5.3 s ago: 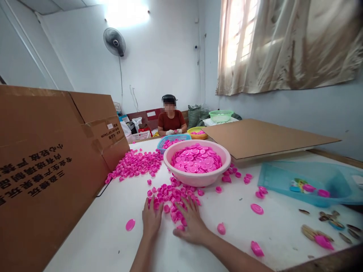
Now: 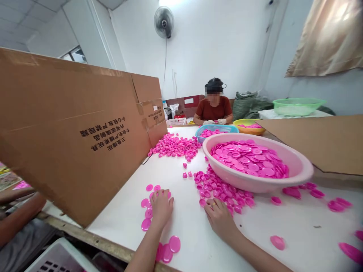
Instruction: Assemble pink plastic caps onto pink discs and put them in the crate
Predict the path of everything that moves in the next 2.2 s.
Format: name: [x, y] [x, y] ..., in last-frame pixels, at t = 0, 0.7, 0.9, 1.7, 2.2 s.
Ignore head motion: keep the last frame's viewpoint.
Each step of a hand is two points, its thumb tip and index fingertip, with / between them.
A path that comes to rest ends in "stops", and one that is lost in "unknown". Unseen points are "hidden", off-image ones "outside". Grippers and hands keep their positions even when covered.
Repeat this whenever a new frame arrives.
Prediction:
pink plastic disc: [168, 195] [167, 196] [172, 197] [190, 208] [195, 210]
pink plastic cap: [202, 202] [195, 209] [193, 211] [194, 211] [197, 212]
left hand: [171, 197]/[169, 191] [170, 197]/[171, 198] [171, 195]/[174, 196] [192, 205]/[192, 200] [191, 191]/[192, 187]
right hand: [209, 209]/[204, 209] [190, 217]/[185, 201] [199, 202]/[195, 196] [193, 204]/[193, 209] [194, 202]/[196, 208]

